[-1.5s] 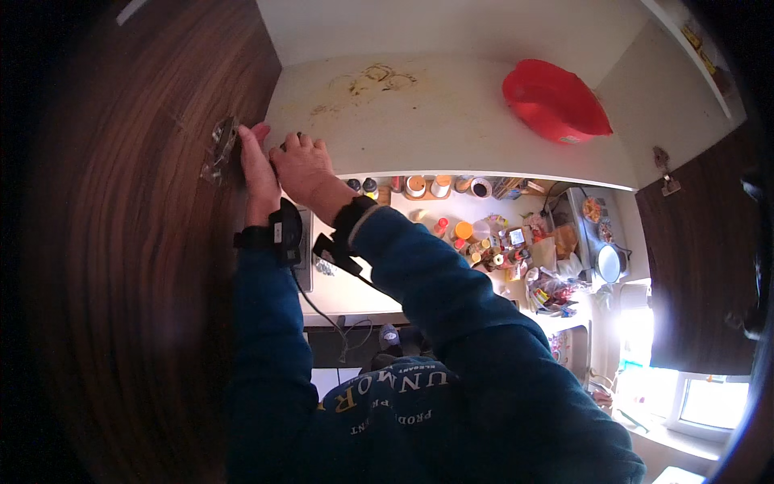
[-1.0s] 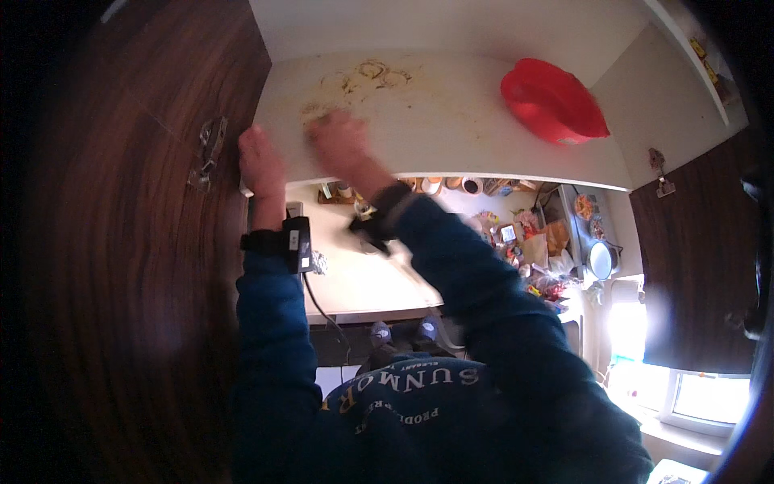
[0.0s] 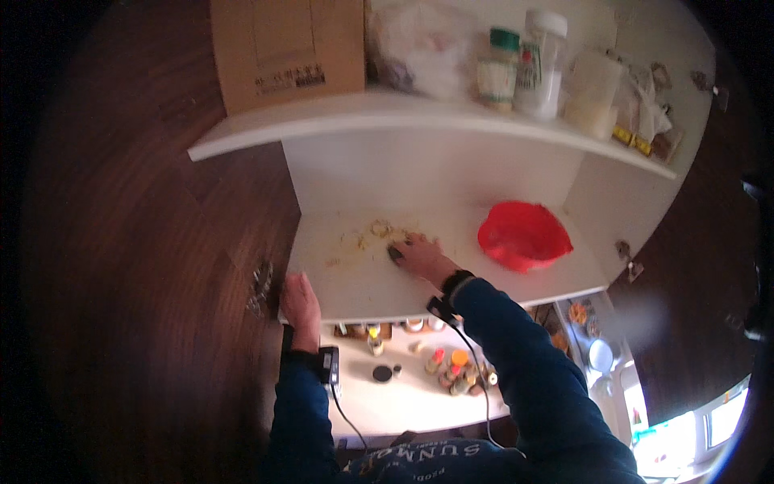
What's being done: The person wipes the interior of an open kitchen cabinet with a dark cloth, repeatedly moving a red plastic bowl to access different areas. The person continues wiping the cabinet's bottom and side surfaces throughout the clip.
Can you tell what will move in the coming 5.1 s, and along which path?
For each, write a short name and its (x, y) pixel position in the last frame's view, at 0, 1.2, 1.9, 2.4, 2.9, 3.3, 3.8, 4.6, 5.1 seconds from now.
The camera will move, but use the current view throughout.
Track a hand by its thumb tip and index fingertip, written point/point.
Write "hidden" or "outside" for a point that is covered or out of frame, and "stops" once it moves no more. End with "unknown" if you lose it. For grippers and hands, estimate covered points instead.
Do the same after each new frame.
dark cleaning cloth: (395, 253) (408, 210) (405, 210) (307, 220) (363, 231) (289, 270) (295, 259) (294, 266) (398, 216)
left hand: (302, 275)/(300, 281) (315, 280)/(301, 281) (319, 280)/(302, 281) (320, 279)/(300, 280) (312, 278)/(290, 276) stops
right hand: (399, 260)/(398, 246) (404, 213)/(406, 214) (407, 210)/(407, 208) (314, 225)/(305, 224) (374, 237)/(363, 229) (305, 282)/(291, 278) (313, 269)/(303, 266) (311, 274)/(299, 271) (397, 224)/(399, 223)

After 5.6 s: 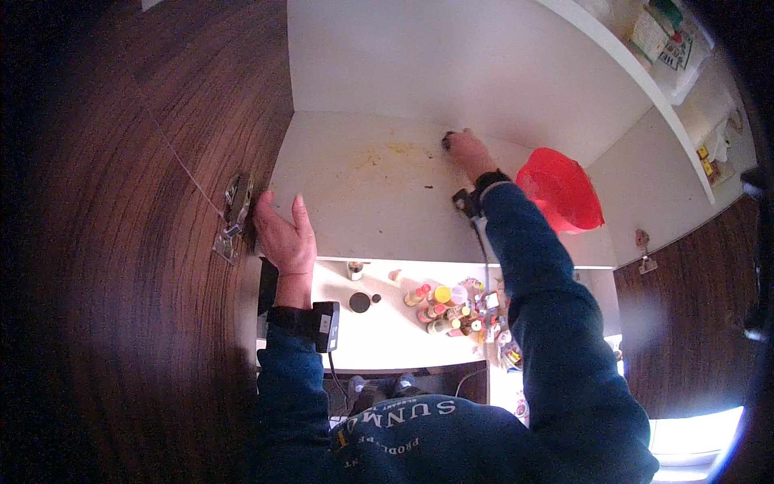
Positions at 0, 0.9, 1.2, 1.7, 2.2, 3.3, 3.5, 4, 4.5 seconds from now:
dark cleaning cloth: (447, 140) (429, 137) (396, 163) (414, 155) (425, 145) (346, 142) (313, 189) (329, 172) (367, 132)
right hand: (443, 145)/(445, 145) (426, 149)/(421, 142) (407, 174)/(400, 166) (423, 170)/(415, 163) (421, 156)/(415, 150) (351, 152)/(346, 148) (336, 197)/(328, 191) (346, 183)/(340, 177) (374, 143)/(373, 140)

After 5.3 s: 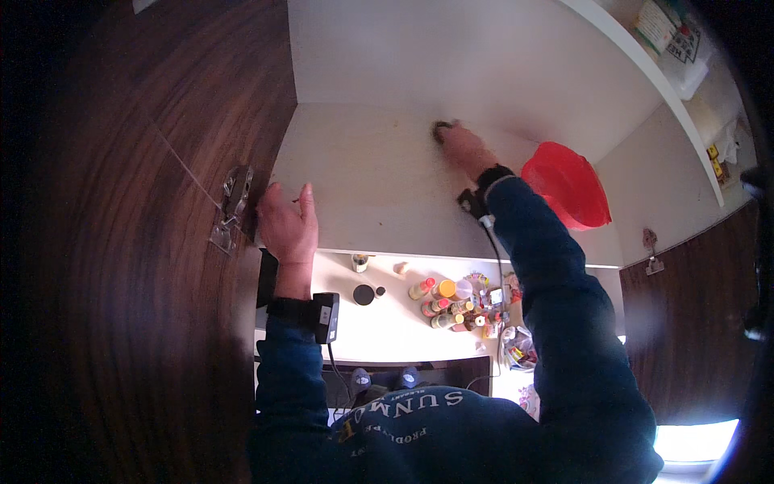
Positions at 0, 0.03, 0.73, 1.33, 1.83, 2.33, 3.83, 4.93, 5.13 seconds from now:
dark cleaning cloth: (441, 131) (445, 130) (329, 169) (457, 151) (545, 188) (539, 186) (363, 166) (338, 103) (353, 96)
red plastic bowl: (566, 186) (566, 186) (566, 186) (566, 186) (562, 187) (563, 187) (366, 149) (356, 141) (356, 141)
left hand: (307, 189)/(277, 187) (308, 189)/(277, 187) (303, 185)/(275, 185) (340, 181)/(315, 169) (524, 171)/(508, 172) (529, 193)/(535, 180) (352, 207)/(346, 174) (367, 203)/(374, 197) (391, 194)/(399, 186)
right hand: (408, 141)/(407, 141) (418, 137)/(418, 137) (338, 183)/(343, 182) (472, 179)/(462, 149) (552, 202)/(543, 184) (544, 194)/(540, 185) (370, 171)/(351, 159) (340, 118)/(335, 93) (350, 120)/(347, 78)

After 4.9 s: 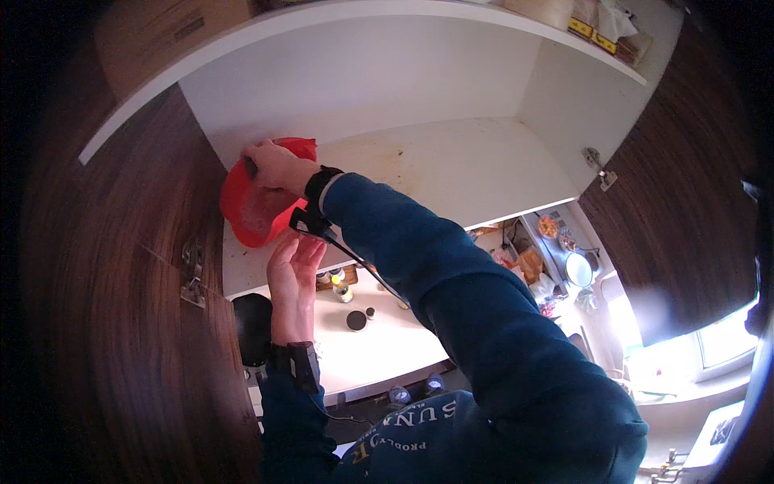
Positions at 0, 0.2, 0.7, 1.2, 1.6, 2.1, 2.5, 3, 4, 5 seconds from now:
dark cleaning cloth: (250, 166) (261, 155) (256, 172) (254, 189) (318, 103) (550, 171) (536, 153) (509, 113) stops
left hand: (292, 235)/(298, 228) (308, 220)/(314, 212) (208, 182)/(247, 150) (212, 183)/(247, 167) (251, 150)/(256, 149) (387, 216)/(374, 206) (375, 218)/(362, 211) (376, 225)/(361, 217) stops
right hand: (255, 177)/(245, 159) (265, 174)/(251, 143) (238, 183)/(246, 154) (237, 175)/(249, 169) (304, 93)/(321, 85) (542, 176)/(555, 161) (541, 163)/(540, 153) (509, 117)/(511, 116) (506, 119)/(509, 119) (509, 124)/(513, 123)

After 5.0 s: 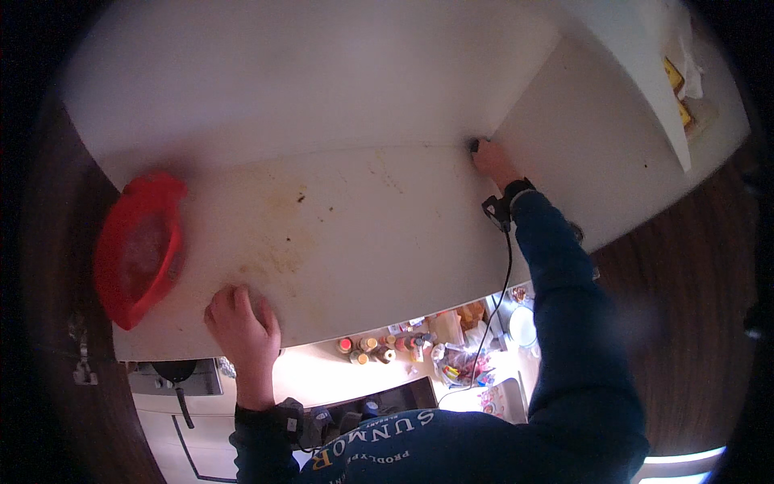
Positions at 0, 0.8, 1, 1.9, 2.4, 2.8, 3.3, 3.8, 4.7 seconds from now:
dark cleaning cloth: (475, 146) (473, 168) (465, 161) (476, 156) (518, 236) (361, 236) (489, 250) (473, 224) (492, 203)
right hand: (475, 155)/(480, 154) (471, 174)/(472, 159) (461, 172)/(462, 156) (486, 163)/(481, 150) (513, 248)/(513, 225) (382, 252)/(367, 226) (481, 272)/(489, 251) (479, 241)/(479, 216) (495, 219)/(499, 201)

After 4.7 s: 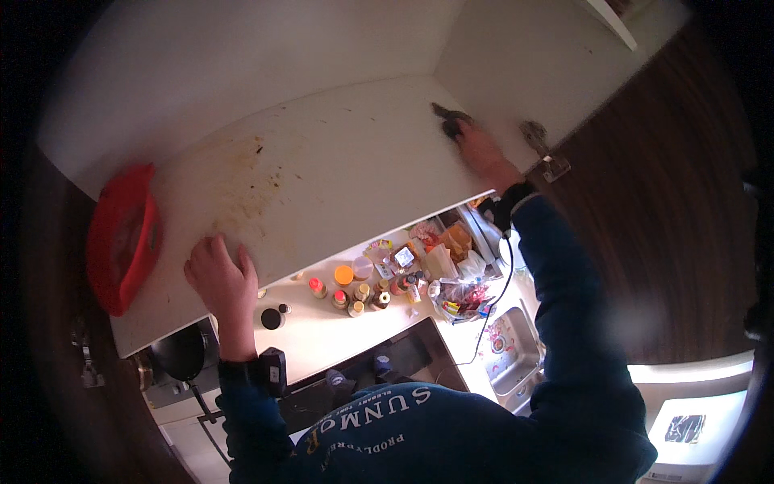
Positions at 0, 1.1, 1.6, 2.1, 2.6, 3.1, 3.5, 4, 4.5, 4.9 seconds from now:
dark cleaning cloth: (451, 122) (422, 83) (290, 111) (368, 85) (270, 160) (452, 111) (415, 78) (232, 155) (461, 129) (284, 185)
right hand: (457, 137)/(457, 120) (416, 85)/(411, 76) (289, 115)/(286, 107) (368, 84)/(356, 79) (289, 176)/(278, 161) (456, 112)/(457, 103) (412, 80)/(414, 75) (241, 156)/(235, 149) (465, 145)/(466, 123) (293, 215)/(284, 185)

